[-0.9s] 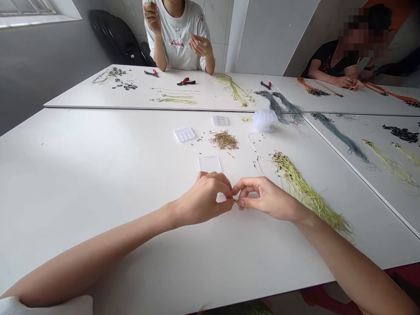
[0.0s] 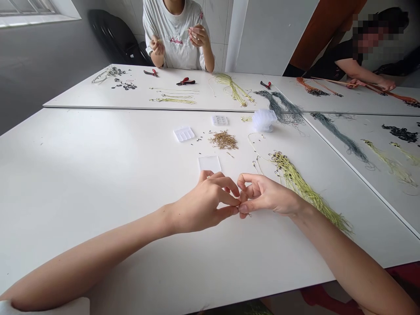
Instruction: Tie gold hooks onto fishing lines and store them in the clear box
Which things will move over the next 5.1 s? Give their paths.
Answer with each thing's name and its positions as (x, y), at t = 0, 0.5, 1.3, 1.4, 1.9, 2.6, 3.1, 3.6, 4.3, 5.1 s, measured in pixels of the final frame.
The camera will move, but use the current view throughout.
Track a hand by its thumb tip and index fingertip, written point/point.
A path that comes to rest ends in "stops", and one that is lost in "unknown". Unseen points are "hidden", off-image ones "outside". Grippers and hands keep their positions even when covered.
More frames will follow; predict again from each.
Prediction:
yellow-green fishing line with gold hook: (239, 207) (238, 203) (228, 188) (227, 188) (226, 187) (212, 179) (214, 183) stops
left hand: (240, 211)/(248, 217) (237, 204)/(244, 211) (229, 189)/(230, 193) (228, 190)/(229, 193) (226, 188)/(227, 194) (212, 178)/(211, 186) (212, 184)/(211, 195) (214, 185)/(212, 197) (213, 185)/(211, 196) (210, 186)/(206, 197)
right hand: (242, 212)/(244, 194) (239, 194)/(238, 193) (232, 193)/(227, 194) (232, 191)/(227, 196) (231, 190)/(228, 196) (216, 179)/(214, 184) (221, 188)/(215, 188) (223, 188)/(216, 189) (220, 186)/(216, 189) (217, 186)/(216, 191)

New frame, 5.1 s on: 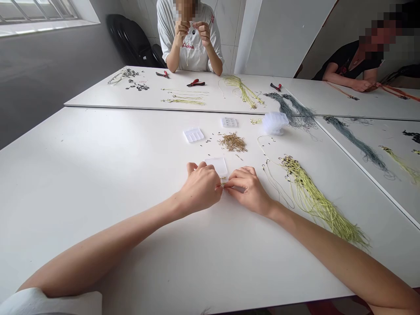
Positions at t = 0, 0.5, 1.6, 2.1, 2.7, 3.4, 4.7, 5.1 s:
left hand: (220, 187)/(216, 198) (221, 188)/(216, 195) (223, 187)/(215, 189) (222, 188)/(216, 189) (215, 189)/(211, 193) (211, 196)/(215, 200) (212, 198)/(222, 190) (211, 200)/(214, 196)

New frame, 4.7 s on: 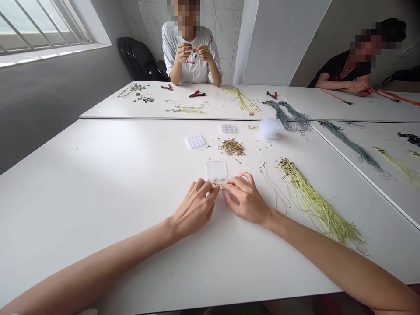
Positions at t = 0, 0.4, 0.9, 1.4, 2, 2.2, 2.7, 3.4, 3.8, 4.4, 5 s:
open clear plastic box: (217, 179) (216, 178) (217, 168) (214, 165) stops
yellow-green fishing line with gold hook: (220, 188) (218, 189) (221, 178) (221, 178) (221, 178) (221, 178) (221, 178) hidden hidden hidden hidden
yellow-green looped fishing line: (274, 186) (274, 186) (275, 187) (275, 187) (264, 189) (239, 191) (228, 196) (246, 196) (252, 191) (241, 193) (239, 196)
small gold hook: hidden hidden hidden hidden hidden hidden hidden hidden (239, 156) (230, 181) (229, 186)
left hand: (213, 197)/(221, 191) (211, 200)/(214, 195) (212, 188)/(213, 188) (212, 190)/(213, 190) (217, 189)/(220, 186) (223, 194)/(226, 189) (222, 195)/(225, 200) (241, 162)/(239, 166) (238, 158)/(239, 164) (230, 183)/(232, 177) (232, 188)/(229, 177)
right hand: (229, 193)/(221, 191) (229, 193)/(223, 194) (263, 160)/(263, 162) (264, 160)/(266, 164) (246, 171)/(246, 176) (231, 188)/(233, 193) (227, 196)/(227, 198) (239, 184)/(238, 185) (244, 176)/(244, 178) (236, 181)/(235, 182) (232, 186)/(231, 188)

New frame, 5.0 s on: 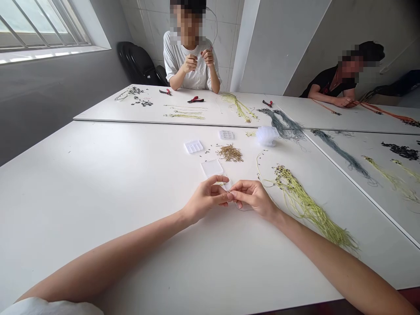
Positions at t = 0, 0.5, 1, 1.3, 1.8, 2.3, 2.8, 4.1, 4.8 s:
yellow-green looped fishing line: (240, 203) (239, 204) (240, 209) (243, 212) (242, 212) (243, 212) (243, 213) (242, 208) (235, 199)
left hand: (233, 195)/(229, 184) (233, 193)/(230, 193) (228, 190)/(229, 195) (227, 188)/(226, 193) (226, 186)/(229, 187) (229, 192)/(230, 195) (227, 194)/(229, 198) (225, 196)/(224, 202) (229, 192)/(226, 199)

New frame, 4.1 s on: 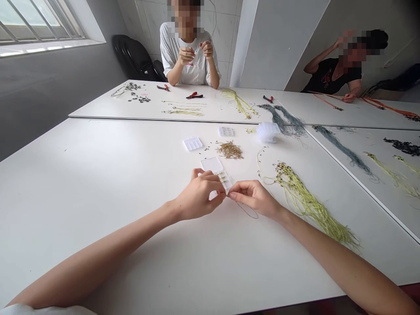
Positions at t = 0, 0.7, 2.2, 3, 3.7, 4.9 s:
yellow-green looped fishing line: (242, 207) (235, 197) (234, 192) (231, 191) (232, 194) (232, 201)
left hand: (224, 195)/(224, 201) (229, 190)/(226, 198) (228, 189)/(223, 199) (226, 188)/(224, 196) (232, 192)/(231, 200) (228, 204)/(241, 202)
right hand: (231, 196)/(230, 199) (233, 192)/(237, 196) (237, 191)/(239, 195) (234, 193)/(236, 196) (236, 193)/(232, 190) (231, 205)/(231, 208)

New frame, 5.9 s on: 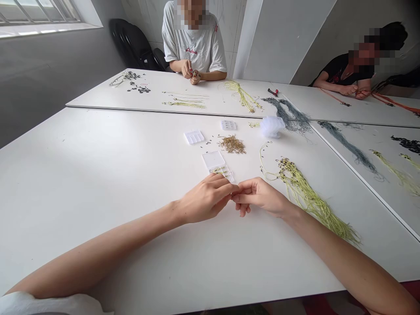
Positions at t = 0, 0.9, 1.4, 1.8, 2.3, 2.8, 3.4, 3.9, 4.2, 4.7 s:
yellow-green looped fishing line: (234, 194) (233, 196) (234, 197) (233, 198) (234, 194) (236, 190) (235, 190) (236, 188) (234, 182) (233, 187)
left hand: (230, 196)/(242, 195) (228, 200)/(236, 198) (230, 200)/(235, 199) (229, 201)/(235, 202) (229, 189)/(231, 191) (233, 186)/(232, 193) (236, 189)/(235, 197) (238, 194)/(235, 201) (233, 182)/(230, 191) (235, 196)/(233, 203)
right hand: (234, 199)/(232, 200) (234, 199)/(233, 201) (233, 201)/(234, 203) (233, 206)/(235, 207) (233, 193)/(233, 194) (235, 187)/(236, 189) (236, 184)/(237, 186) stops

